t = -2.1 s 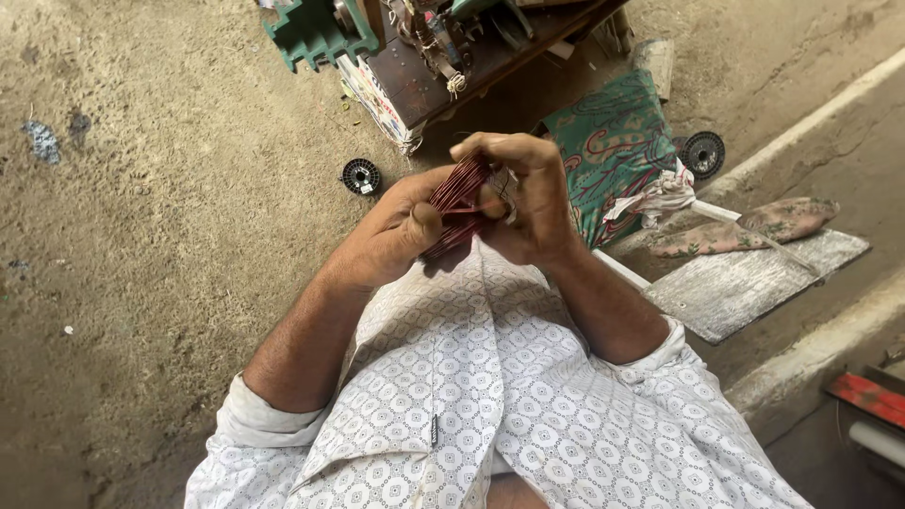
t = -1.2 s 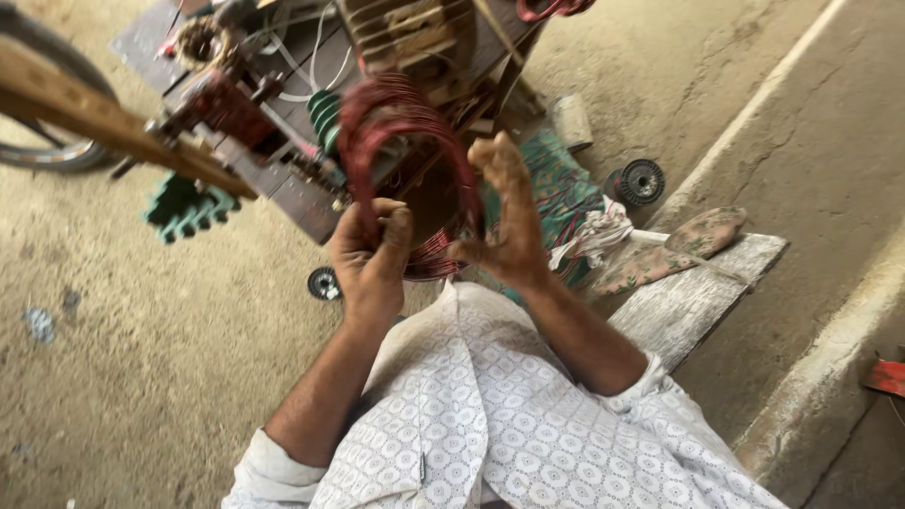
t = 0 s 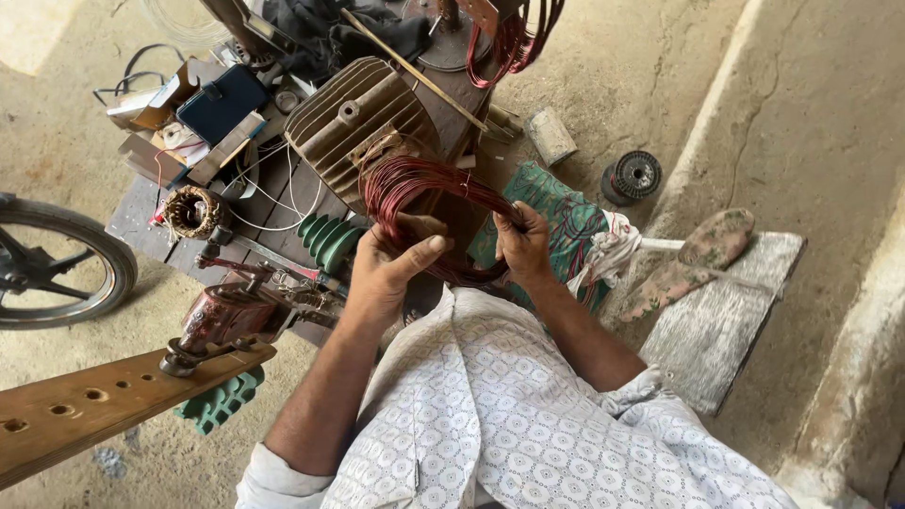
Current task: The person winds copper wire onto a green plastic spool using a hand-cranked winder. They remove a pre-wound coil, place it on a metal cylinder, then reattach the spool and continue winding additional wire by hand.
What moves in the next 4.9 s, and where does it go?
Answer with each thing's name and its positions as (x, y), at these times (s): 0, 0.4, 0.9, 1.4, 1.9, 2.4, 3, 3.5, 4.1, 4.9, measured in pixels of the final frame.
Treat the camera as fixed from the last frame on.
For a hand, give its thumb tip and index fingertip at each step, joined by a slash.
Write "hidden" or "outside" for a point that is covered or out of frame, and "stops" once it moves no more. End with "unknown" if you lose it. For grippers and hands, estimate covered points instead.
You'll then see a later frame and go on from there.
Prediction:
red copper wire coil: (441, 215) (464, 208) (421, 148) (518, 135) (649, 145) outside outside outside outside outside
left hand: (438, 242)/(426, 217) (436, 223)/(415, 173) (410, 203)/(390, 154) (442, 122)/(447, 94) outside outside (440, 23)/outside (445, 24)/outside (442, 16)/outside outside
right hand: (498, 213)/(499, 226) (498, 201)/(499, 205) (482, 227)/(501, 181) (476, 228)/(481, 222) (606, 185)/(590, 206) outside outside outside outside (556, 284)/(561, 284)

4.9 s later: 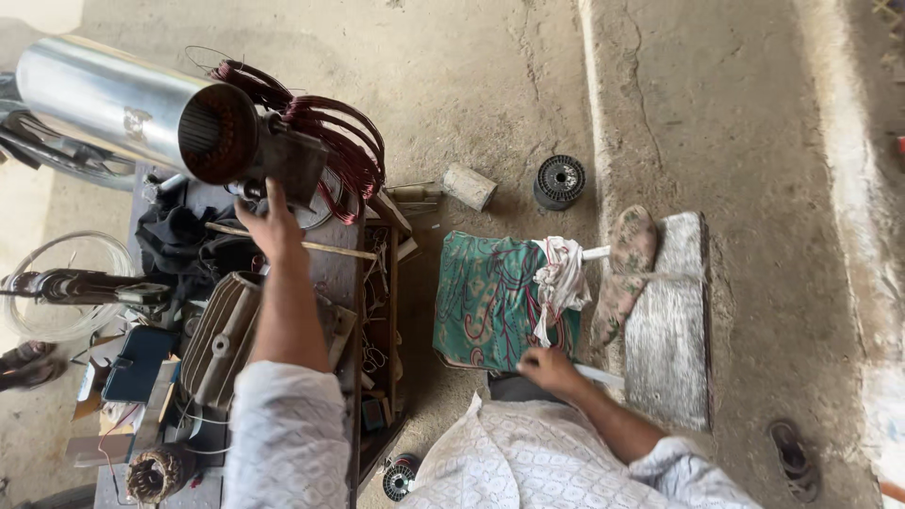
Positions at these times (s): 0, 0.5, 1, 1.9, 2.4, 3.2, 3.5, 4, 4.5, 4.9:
large green stepped spool: (258, 451) (258, 451) (258, 451) (268, 434) (259, 445) outside outside outside outside outside
left hand: (278, 177)/(237, 195) (448, 438)/(441, 406) outside outside outside outside outside outside outside outside
right hand: (507, 366)/(514, 359) (450, 371)/(453, 363) (345, 459)/(341, 446) (281, 438)/(296, 438) (283, 402)/(299, 412) outside outside outside (321, 463)/(323, 449) (296, 418)/(284, 410)

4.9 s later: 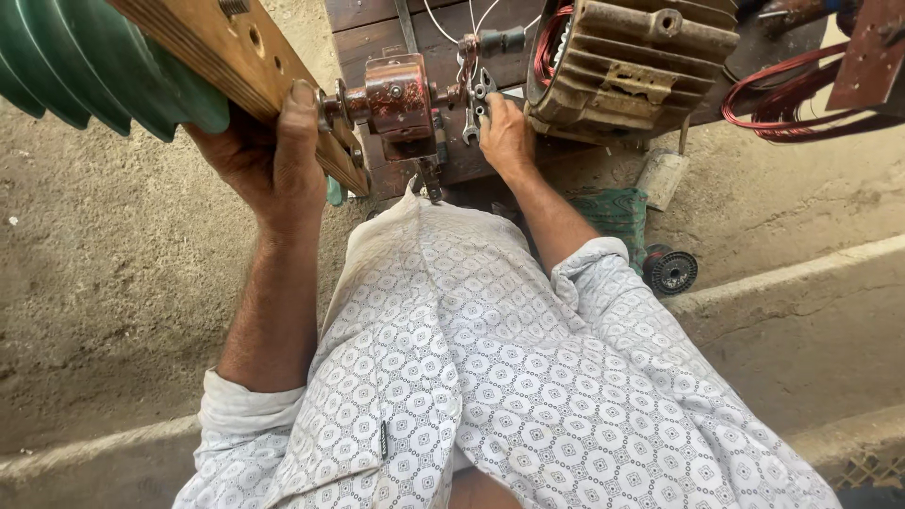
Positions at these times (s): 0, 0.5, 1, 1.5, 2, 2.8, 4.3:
large green stepped spool: (99, 64) (116, 32) (135, 9) outside outside (94, 36) outside
wooden winder arm with holes: (247, 64) (228, 14) outside outside outside (234, 22) outside
metal washer: hidden hidden (468, 82) outside outside outside hidden
small metal nut: hidden hidden hidden hidden hidden (493, 134) (495, 48)
left hand: (294, 110)/(198, 77) (311, 90)/(245, 55) (322, 70)/(286, 49) (331, 53)/(296, 23) (327, 62)/(301, 39) (306, 98)/(229, 51) (311, 60)/(297, 52)
right hand: (478, 109)/(485, 90) (479, 79)/(473, 76) (477, 84)/(470, 65) outside outside (485, 131)/(489, 116) (479, 64)/(501, 42)

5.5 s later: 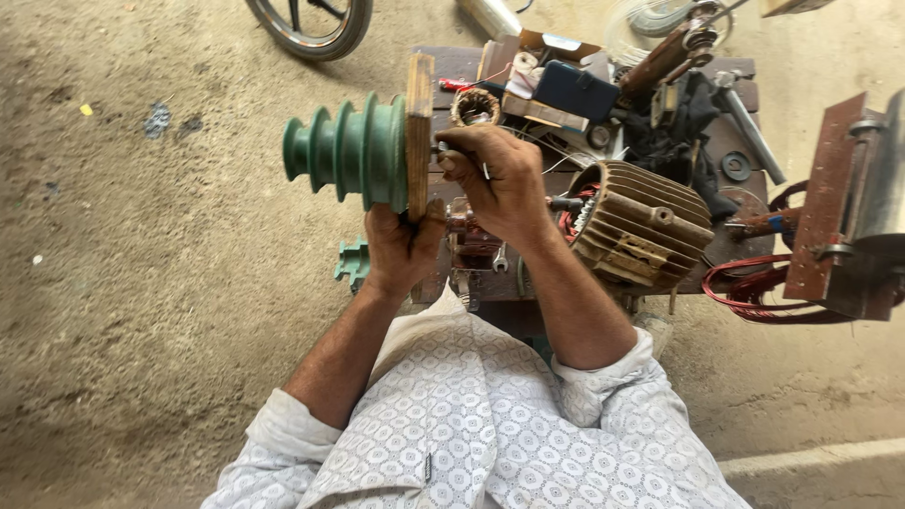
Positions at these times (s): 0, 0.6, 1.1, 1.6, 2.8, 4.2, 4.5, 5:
large green stepped spool: (346, 151) (341, 153) (333, 156) (330, 156) (337, 152) (317, 162) (297, 164) (301, 157)
wooden winder arm with holes: (420, 139) (411, 143) (403, 157) (395, 157) (409, 141) (394, 150) (378, 174) (380, 165)
small metal nut: (443, 148) (440, 146) (437, 158) (434, 157) (432, 150) (430, 163) stops
left hand: (431, 204)/(420, 196) (430, 204)/(418, 181) (425, 208)/(399, 169) (420, 208)/(384, 166) (425, 203)/(411, 186) (418, 226)/(376, 187) (400, 219)/(369, 174) (399, 208)/(369, 166)
right hand: (439, 156)/(442, 140) (436, 157)/(440, 140) (428, 171)/(433, 143) (428, 170)/(432, 145) (441, 184)/(436, 152) (558, 245)/(561, 258) (488, 257)/(505, 254) (502, 258)/(514, 251)

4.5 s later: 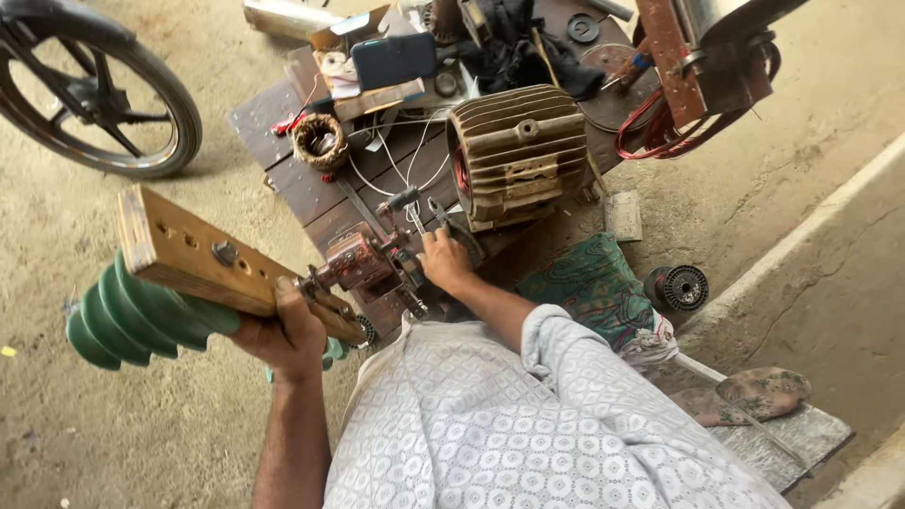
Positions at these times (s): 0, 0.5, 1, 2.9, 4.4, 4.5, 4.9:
large green stepped spool: (141, 314) (143, 305) (156, 279) (159, 227) (144, 244) (152, 243) (137, 277)
wooden winder arm with holes: (233, 266) (230, 258) (223, 226) (238, 192) (226, 198) (241, 202) (235, 246)
steel open-ended wrench: (417, 223) (421, 232) (428, 234) hidden hidden hidden (459, 267)
left hand: (284, 290)/(225, 271) (277, 281)/(219, 264) (304, 262)/(279, 248) (299, 221)/(257, 209) (297, 237)/(237, 216) (303, 235)/(260, 218) (285, 253)/(241, 235)
right hand: (415, 252)/(427, 239) (427, 244)/(434, 231) (447, 234)/(451, 229) unknown

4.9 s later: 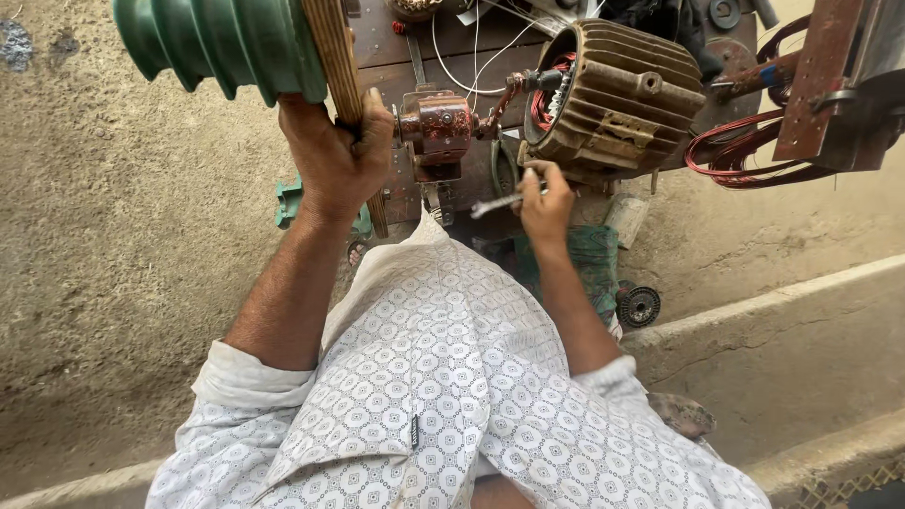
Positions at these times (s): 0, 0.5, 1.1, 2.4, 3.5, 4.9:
large green stepped spool: (219, 40) (295, 68) hidden (242, 21) stops
wooden winder arm with holes: (337, 64) (356, 77) (352, 132) stops
steel open-ended wrench: (506, 202) (485, 154) hidden hidden (462, 159) (462, 159)
left hand: (366, 101)/(335, 54) (398, 87)/(345, 41) (262, 273)/(250, 268) (71, 266)/(68, 264) outside (251, 71)/(239, 79)
right hand: (532, 162)/(528, 158) (472, 177)/(476, 156) (425, 276)/(427, 262) (354, 175)/(380, 172) (360, 217)/(371, 233) (246, 94)/(288, 107)

